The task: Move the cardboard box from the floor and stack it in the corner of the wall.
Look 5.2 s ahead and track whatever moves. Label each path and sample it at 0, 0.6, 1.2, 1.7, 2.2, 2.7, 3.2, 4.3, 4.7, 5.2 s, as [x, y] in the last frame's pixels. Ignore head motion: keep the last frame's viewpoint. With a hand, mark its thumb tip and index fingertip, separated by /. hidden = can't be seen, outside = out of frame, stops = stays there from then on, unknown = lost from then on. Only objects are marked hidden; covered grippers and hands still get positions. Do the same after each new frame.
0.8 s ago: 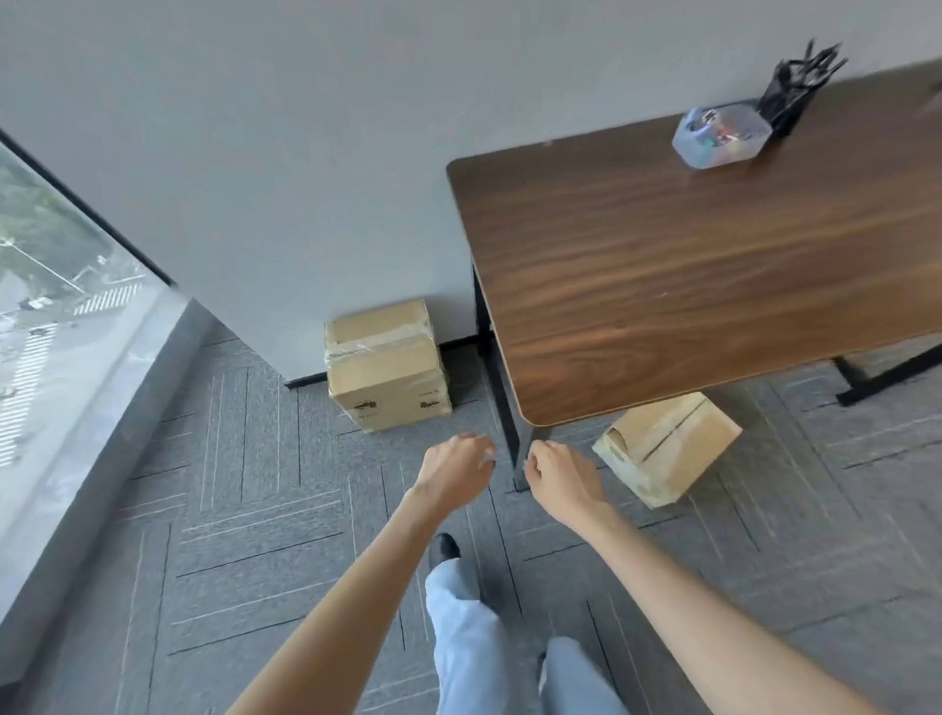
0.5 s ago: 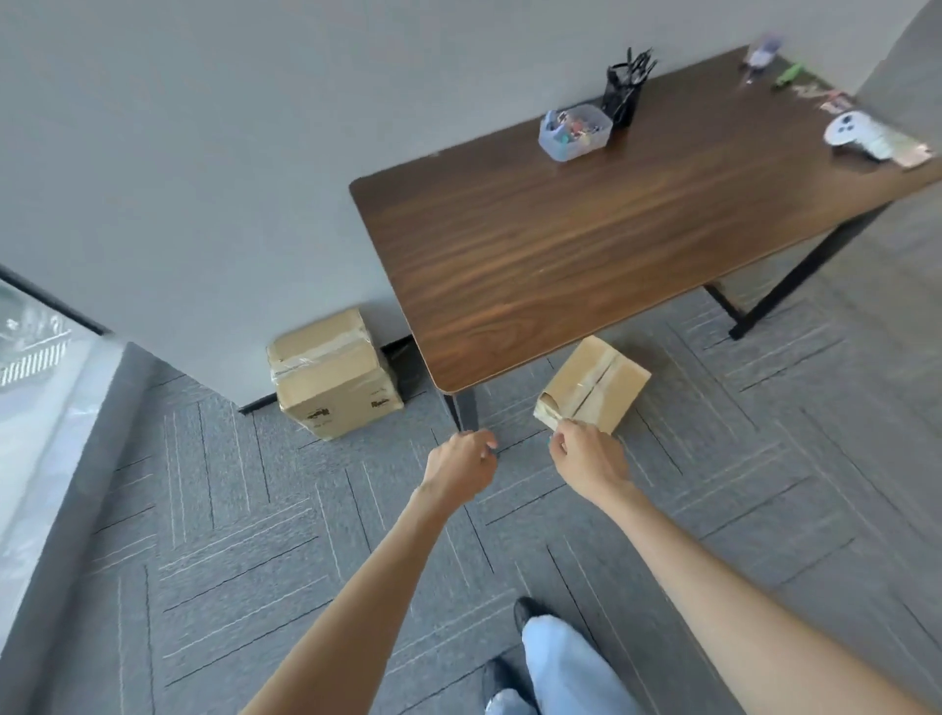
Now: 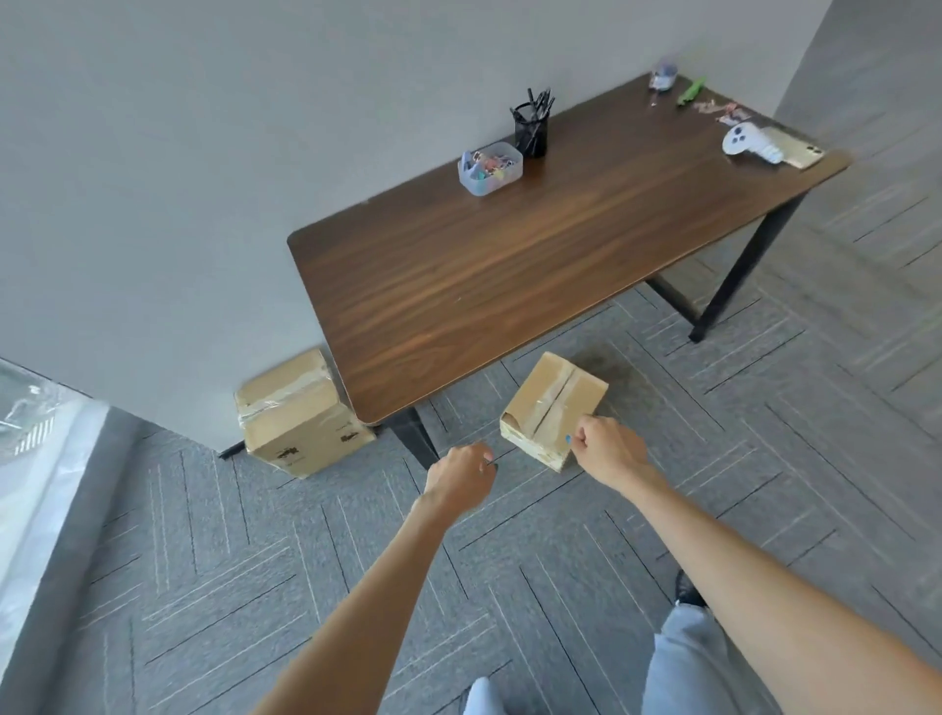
taped cardboard box: [553, 408] [553, 408] [556, 412] [549, 412] [557, 416] [556, 417] [559, 420] [343, 540] [156, 541] [169, 407]
left hand: [483, 459]/[492, 455] [601, 401]/[597, 399] [555, 423]/[533, 415] [552, 420]/[516, 414] [546, 421]/[510, 414] [550, 433]/[523, 428] [562, 432]/[519, 428] [304, 643]/[209, 668] [31, 662]/outside [73, 448]/[15, 452]
right hand: [574, 434]/[586, 441] [662, 372]/[671, 379] [596, 397]/[602, 385] [581, 400]/[597, 374] [591, 402]/[605, 393] [589, 411]/[599, 400] [604, 411]/[614, 396] [409, 507]/[419, 449] [183, 517]/[220, 456] [177, 380]/[215, 351]

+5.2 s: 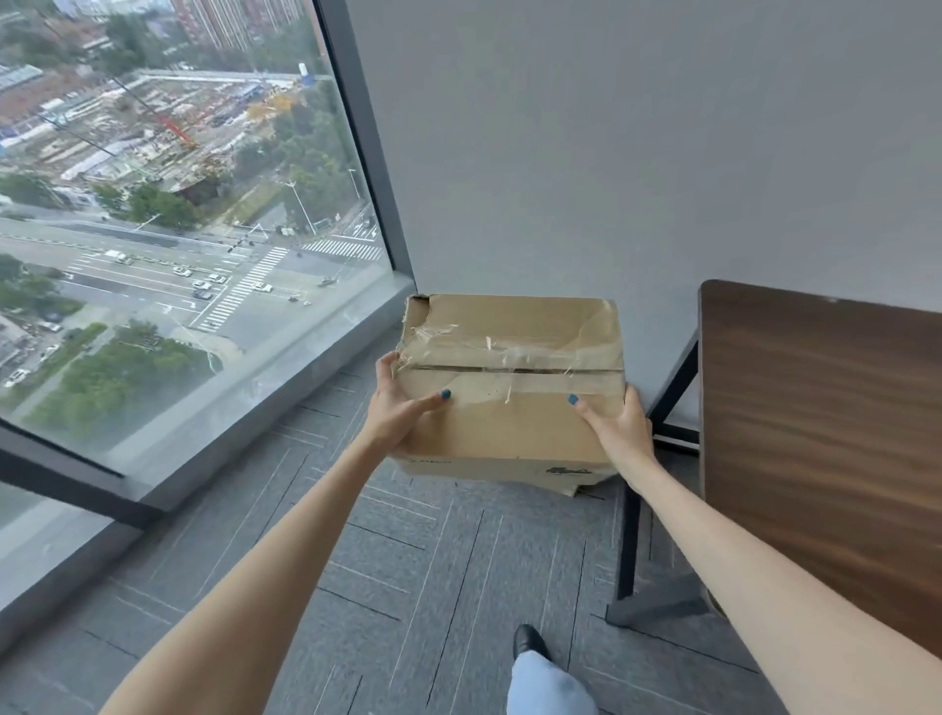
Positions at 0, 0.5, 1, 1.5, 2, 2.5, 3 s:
taped cardboard box: [509, 386] [538, 385] [543, 404] [542, 407] [543, 403] stops
left hand: [450, 393]/[407, 354] [504, 377]/[480, 351] [511, 386]/[491, 363] [513, 420]/[512, 373] [499, 419]/[510, 375] stops
right hand: [571, 397]/[610, 384] [578, 388]/[604, 390] [573, 397]/[600, 402] [559, 434]/[581, 388] [566, 431]/[583, 387] stops

